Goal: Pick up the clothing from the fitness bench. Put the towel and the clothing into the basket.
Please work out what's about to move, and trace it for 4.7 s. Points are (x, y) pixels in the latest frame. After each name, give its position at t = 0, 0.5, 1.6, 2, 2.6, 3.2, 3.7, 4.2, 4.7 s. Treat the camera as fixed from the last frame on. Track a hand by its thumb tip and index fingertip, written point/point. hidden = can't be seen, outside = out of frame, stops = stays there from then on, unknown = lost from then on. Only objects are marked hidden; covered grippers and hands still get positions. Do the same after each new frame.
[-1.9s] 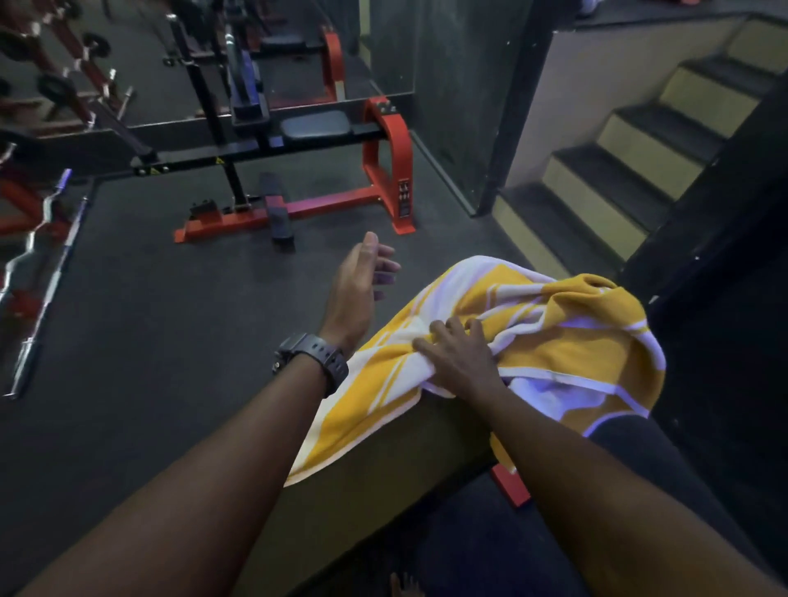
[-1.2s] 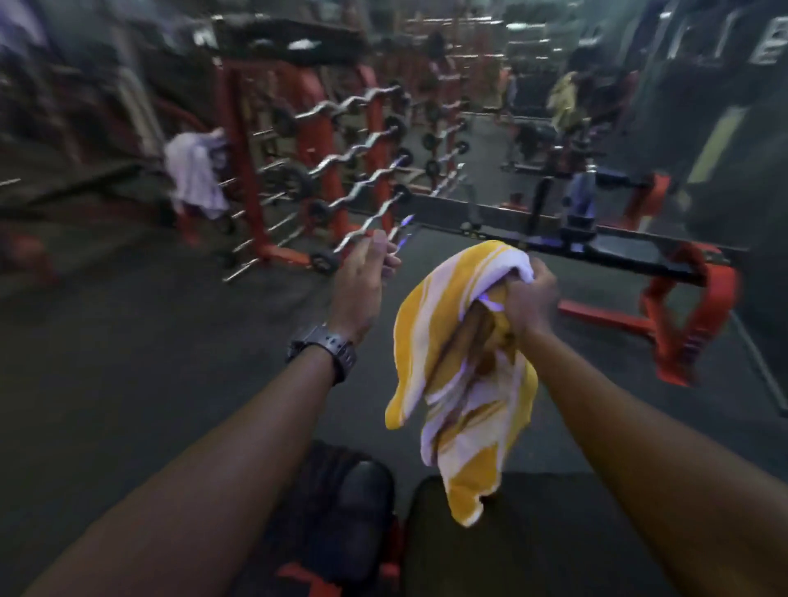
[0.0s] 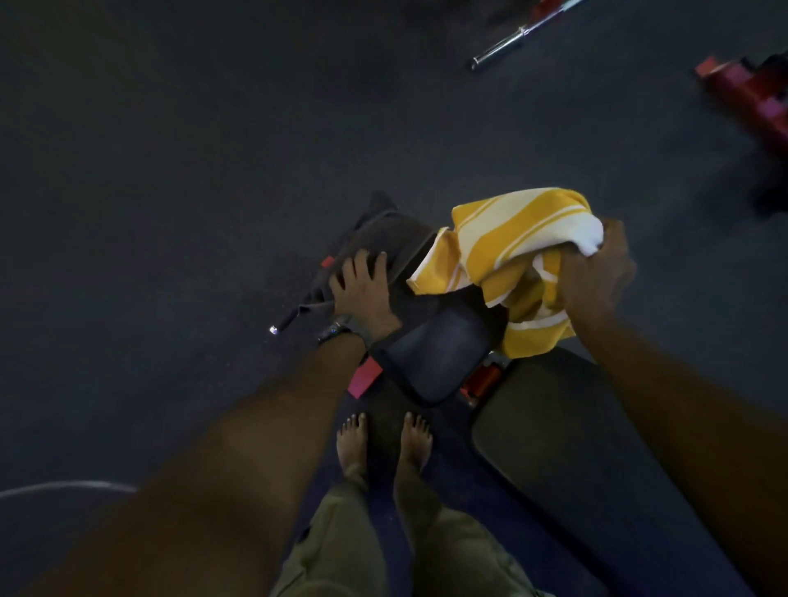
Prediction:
yellow and white striped towel: (511, 259) (537, 191) hidden hidden hidden hidden hidden hidden outside
dark clothing: (384, 252) (372, 283) hidden hidden hidden hidden hidden hidden outside
left hand: (395, 317)/(377, 260) (373, 201)/(373, 197) unknown
right hand: (577, 240)/(584, 229) (627, 129)/(633, 118) unknown

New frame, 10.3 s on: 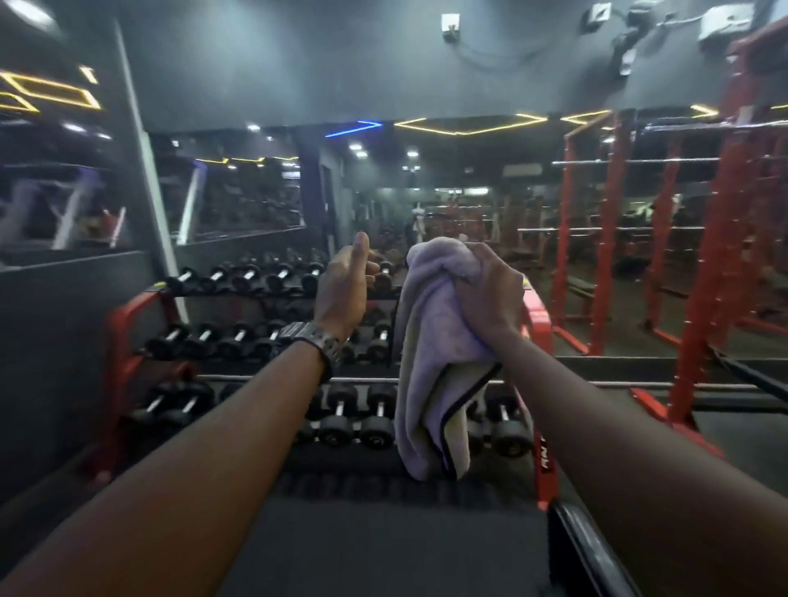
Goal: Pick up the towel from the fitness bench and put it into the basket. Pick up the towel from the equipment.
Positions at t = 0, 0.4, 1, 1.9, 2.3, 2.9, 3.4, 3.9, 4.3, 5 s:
grey towel with black trim: (441, 357) (136, 439) outside outside outside hidden hidden hidden hidden hidden
left hand: (346, 235)/(365, 264) outside unknown
right hand: (446, 269)/(446, 255) (100, 343)/(106, 324) outside outside outside unknown

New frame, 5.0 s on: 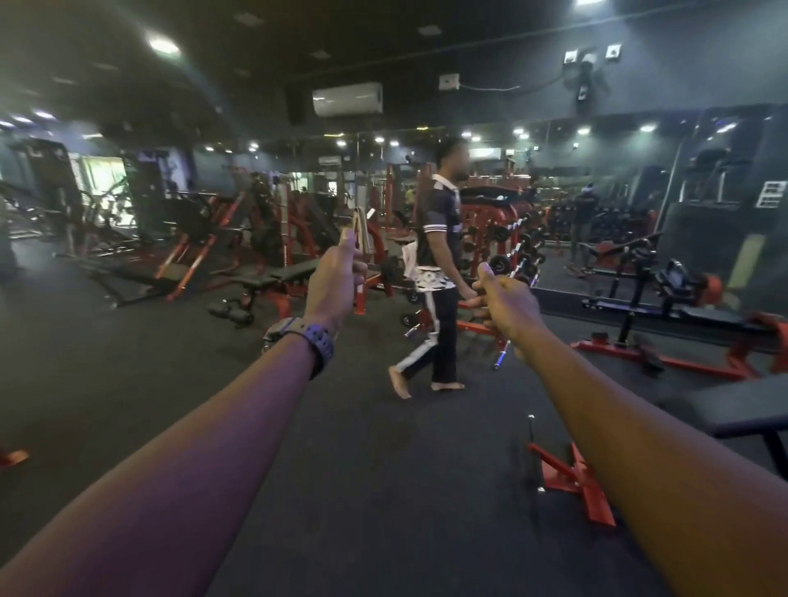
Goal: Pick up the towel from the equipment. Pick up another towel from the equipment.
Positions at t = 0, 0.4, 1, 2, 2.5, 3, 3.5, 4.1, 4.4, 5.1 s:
lilac and white striped towel: (410, 259) (410, 259) (410, 259) (410, 259) (410, 259) (410, 259) (410, 259) (413, 258) (405, 237) (369, 220)
yellow, white and dark striped towel: (361, 231) (361, 231) (361, 231) (361, 231) (361, 231) (361, 231) (361, 231) (361, 231) (361, 231) (355, 214)
left hand: (346, 227)/(366, 255) (333, 218)/(348, 237) (367, 209)/(375, 221) (377, 202)/(381, 210) (380, 201)/(384, 207) (390, 206)/(393, 212) (397, 210)/(401, 215) (403, 212)/(407, 217) (388, 204)/(391, 209) (355, 202)/(354, 205)
right hand: (479, 264)/(467, 287) (438, 244)/(432, 262) (420, 222)/(416, 237) (406, 215)/(404, 223) (405, 213)/(404, 221) (409, 218)/(408, 224) (412, 225)/(412, 231) (414, 241)/(415, 242) (404, 218)/(404, 218) (371, 205)/(371, 205)

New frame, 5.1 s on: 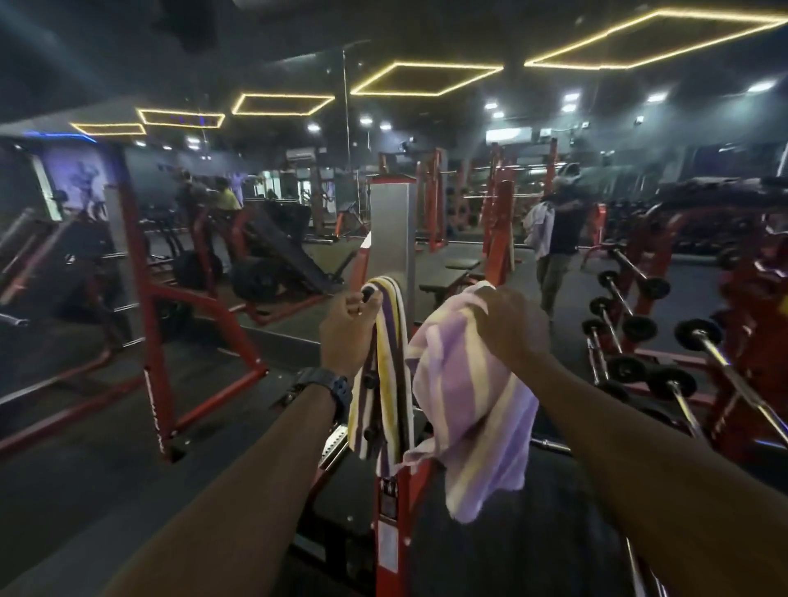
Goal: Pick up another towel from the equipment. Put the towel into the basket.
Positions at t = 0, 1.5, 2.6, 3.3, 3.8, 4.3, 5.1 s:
lilac and white striped towel: (470, 396) (550, 336) hidden hidden hidden hidden hidden
yellow, white and dark striped towel: (382, 369) (461, 332) hidden hidden hidden hidden hidden
left hand: (379, 294)/(367, 305) (490, 191)/(482, 182) unknown
right hand: (478, 301)/(473, 297) (587, 183)/(617, 173) unknown

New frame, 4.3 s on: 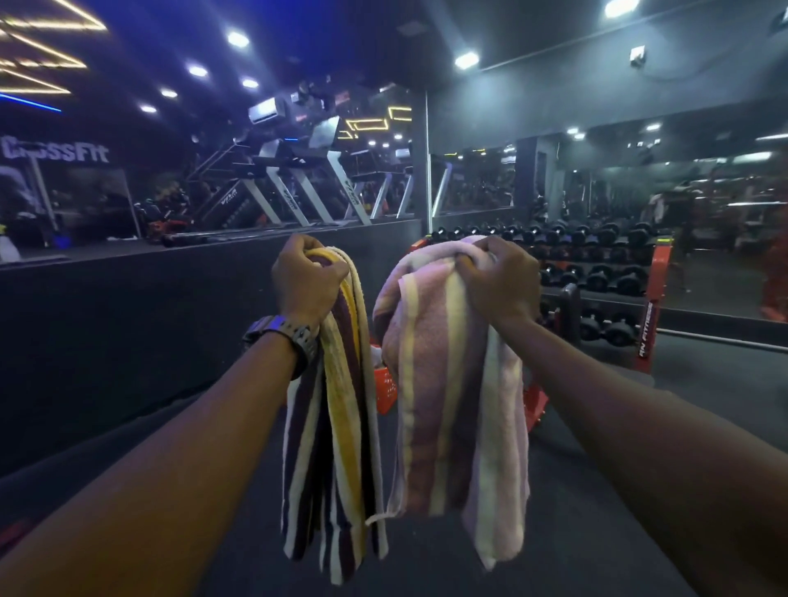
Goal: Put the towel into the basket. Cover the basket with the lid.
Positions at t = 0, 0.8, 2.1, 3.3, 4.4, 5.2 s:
lilac and white striped towel: (453, 394) (395, 270) (368, 260) (371, 343) stops
yellow, white and dark striped towel: (335, 412) (362, 283) (356, 271) (358, 352) (368, 340) (355, 331)
red perforated basket lid: hidden hidden (326, 335) (326, 335) (326, 335) (348, 329)
left hand: (341, 263)/(328, 251) (355, 238)/(349, 233) (360, 259)/(357, 257) (373, 351)/(374, 344) (366, 334)/(368, 333) (346, 321)/(350, 320)
right hand: (464, 253)/(467, 247) (407, 232)/(408, 230) (378, 258)/(380, 258) (373, 350)/(377, 347) (374, 342)/(376, 344) (360, 316)/(360, 316)

